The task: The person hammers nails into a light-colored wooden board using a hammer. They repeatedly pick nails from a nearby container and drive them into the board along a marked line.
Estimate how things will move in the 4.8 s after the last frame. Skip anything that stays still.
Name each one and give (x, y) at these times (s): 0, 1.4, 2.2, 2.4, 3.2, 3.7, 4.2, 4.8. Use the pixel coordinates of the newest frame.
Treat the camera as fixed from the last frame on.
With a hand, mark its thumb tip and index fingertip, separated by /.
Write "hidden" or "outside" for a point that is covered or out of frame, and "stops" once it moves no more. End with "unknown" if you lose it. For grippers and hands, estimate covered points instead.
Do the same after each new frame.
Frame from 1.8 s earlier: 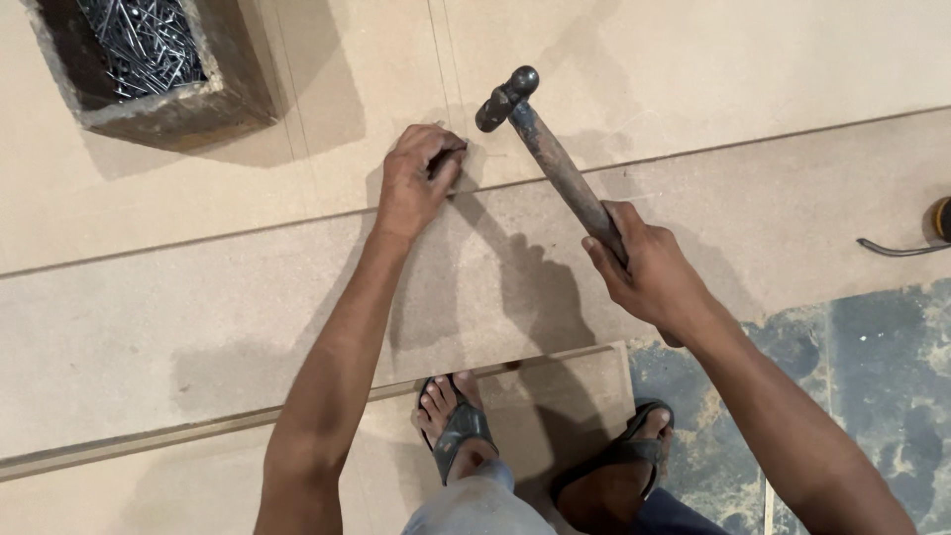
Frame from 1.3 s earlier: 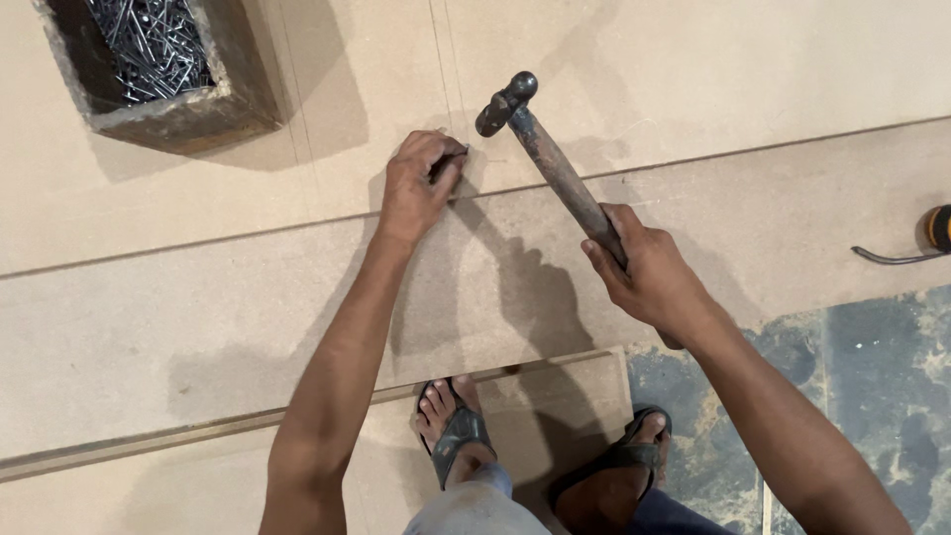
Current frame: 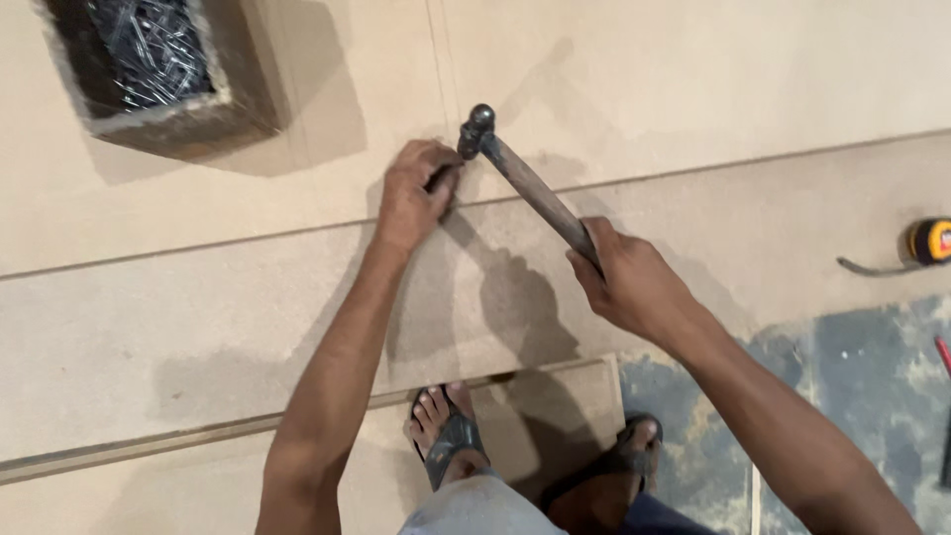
ball-peen hammer with wooden handle: (547, 208) (547, 214) (551, 210) (561, 212) (563, 200) (578, 210) (592, 227) (525, 214)
steel nail: hidden (463, 173) (460, 165) (461, 163) (457, 160) stops
right hand: (567, 253)/(578, 223) (574, 271)/(589, 235) (569, 263)/(585, 227) (583, 268)/(599, 233) (584, 266)/(603, 232) (578, 267)/(603, 234) (574, 270)/(599, 245) (546, 264)/(560, 236)

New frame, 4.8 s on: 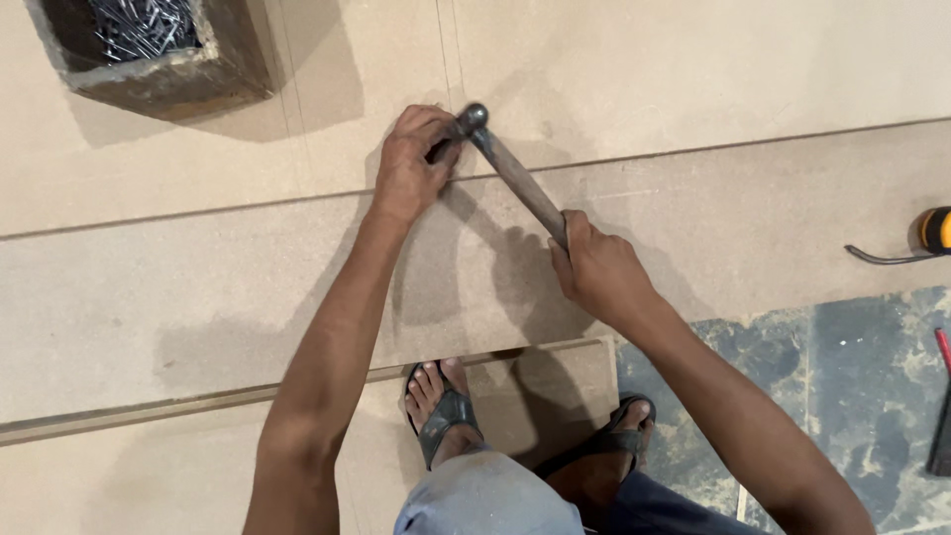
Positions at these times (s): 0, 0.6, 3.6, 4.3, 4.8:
ball-peen hammer with wooden handle: (532, 196) (559, 134) (585, 195) (603, 110) (535, 121)
steel nail: (463, 138) (459, 141) (577, 112) stops
left hand: (456, 150)/(457, 129) (451, 151)/(456, 140) (157, 274)/(131, 246) (174, 224)/(106, 190) (129, 155)/(117, 132)
right hand: (552, 247)/(567, 220) (575, 187)/(592, 149) (566, 117)/(598, 73) (586, 103)/(599, 73) (512, 91)/(521, 80)

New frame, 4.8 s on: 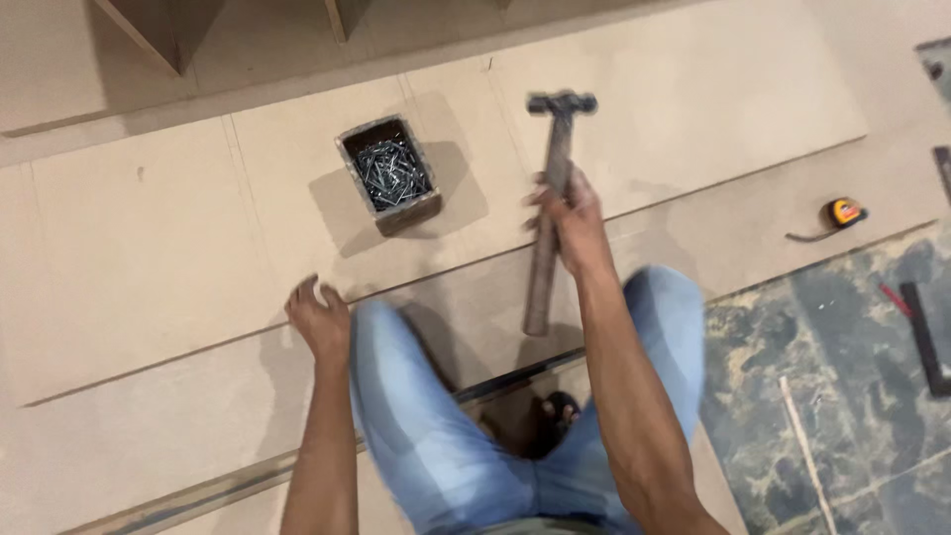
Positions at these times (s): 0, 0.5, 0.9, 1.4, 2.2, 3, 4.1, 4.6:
ball-peen hammer with wooden handle: (551, 205) (554, 190) (552, 177) (548, 192) (556, 202) (577, 181) (555, 191) (549, 200)
wooden box of nails: (389, 174) (418, 135) (382, 139) (386, 170) stops
steel nail: hidden hidden hidden hidden (454, 210) (516, 204) hidden hidden
left hand: (327, 289)/(316, 279) (432, 185)/(426, 177) (391, 203)/(378, 203) (350, 219)/(345, 222) (456, 212)/(451, 195) (514, 209)/(514, 203) (846, 403)/(843, 385) (887, 406)/(875, 388)
right hand: (538, 195)/(539, 190) (548, 204)/(546, 210) (544, 192)/(543, 197) (546, 211)/(545, 211) (549, 214)/(552, 223) (572, 194)/(569, 199) (546, 201)/(548, 210) (541, 207)/(541, 213)

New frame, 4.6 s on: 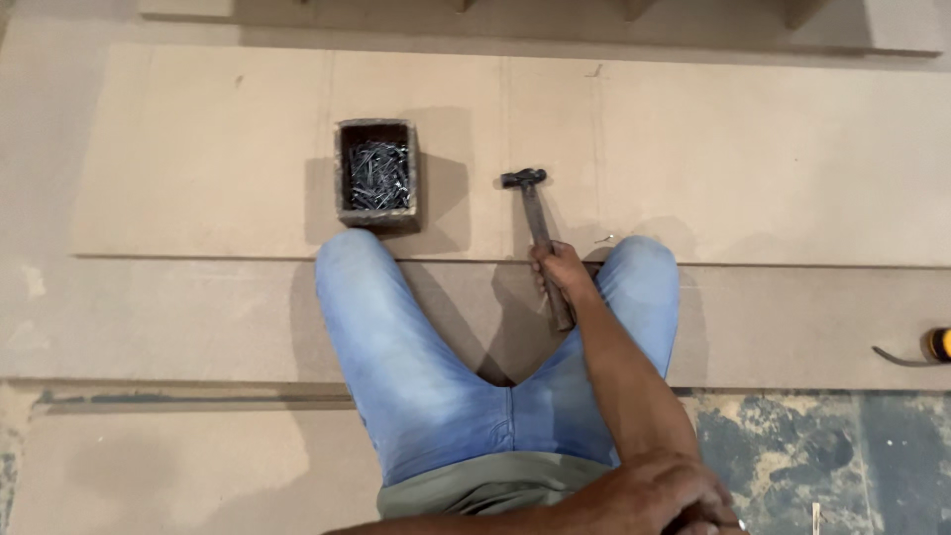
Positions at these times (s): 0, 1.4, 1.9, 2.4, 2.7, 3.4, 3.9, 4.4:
ball-peen hammer with wooden handle: (542, 244) (533, 188) stops
left hand: (711, 517)/(719, 501) (489, 162)/(490, 160) stops
right hand: (533, 249)/(532, 254) (526, 199)/(524, 203) stops

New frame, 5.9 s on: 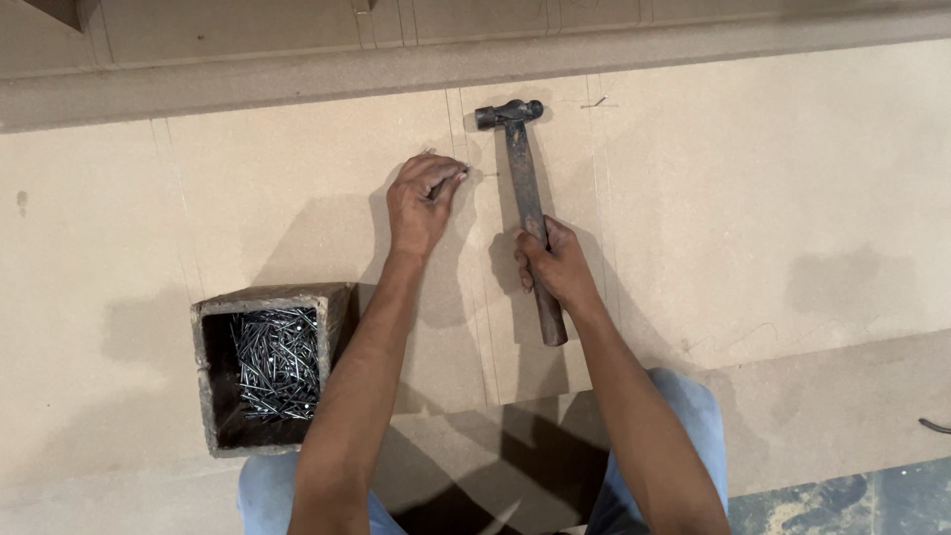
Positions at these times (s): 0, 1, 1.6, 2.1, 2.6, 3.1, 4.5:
ball-peen hammer with wooden handle: (530, 215) (553, 223) (555, 217) (559, 224) (537, 231) (539, 229) (550, 222)
right hand: (517, 234)/(520, 242) (564, 269)/(579, 240) (569, 276)/(583, 249) (566, 277)/(585, 248) (552, 276)/(567, 254) (550, 272)/(568, 255) (559, 286)/(574, 258)

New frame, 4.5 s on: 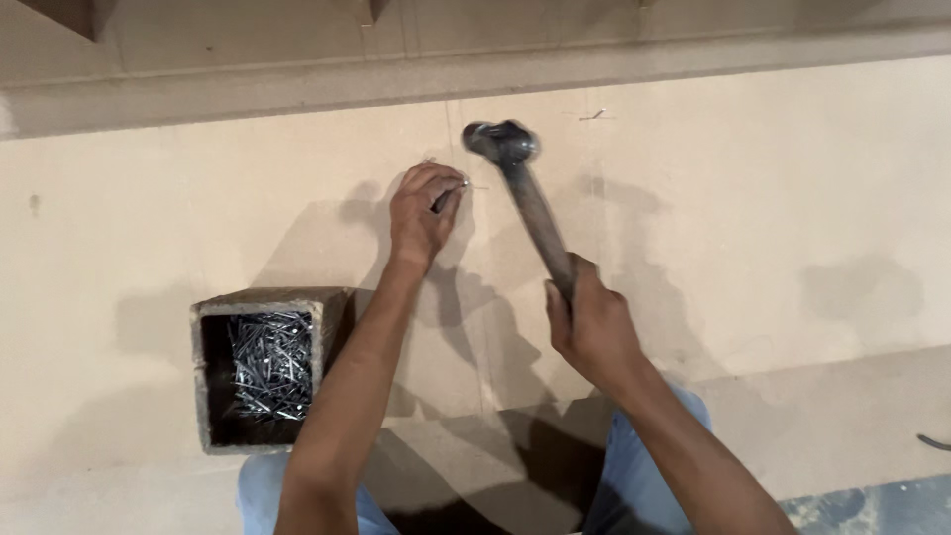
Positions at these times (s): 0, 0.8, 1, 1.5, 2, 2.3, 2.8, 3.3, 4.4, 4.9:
ball-peen hammer with wooden handle: (544, 233) (533, 231) (523, 234) (540, 288) (562, 379) (548, 378) (542, 355) (545, 336) (540, 337) (538, 341)
steel nail: hidden hidden hidden hidden hidden hidden hidden (466, 346) (487, 321) (485, 323)
left hand: (459, 195)/(462, 187) (448, 197)/(452, 188) (449, 192)/(450, 183) (437, 258)/(440, 239) (288, 334)/(280, 324) (294, 327)/(279, 321) (215, 320)/(203, 327) (461, 357)/(465, 333) (485, 328)/(484, 321) (484, 329)/(482, 323)
right hand: (553, 296)/(568, 268) (541, 283)/(553, 263) (531, 280)/(545, 261) (523, 312)/(529, 312) (544, 401)/(545, 402) (531, 393)/(533, 395) (528, 358)/(528, 368) (527, 350)/(529, 349) (523, 353)/(525, 353) (519, 356)/(521, 355)

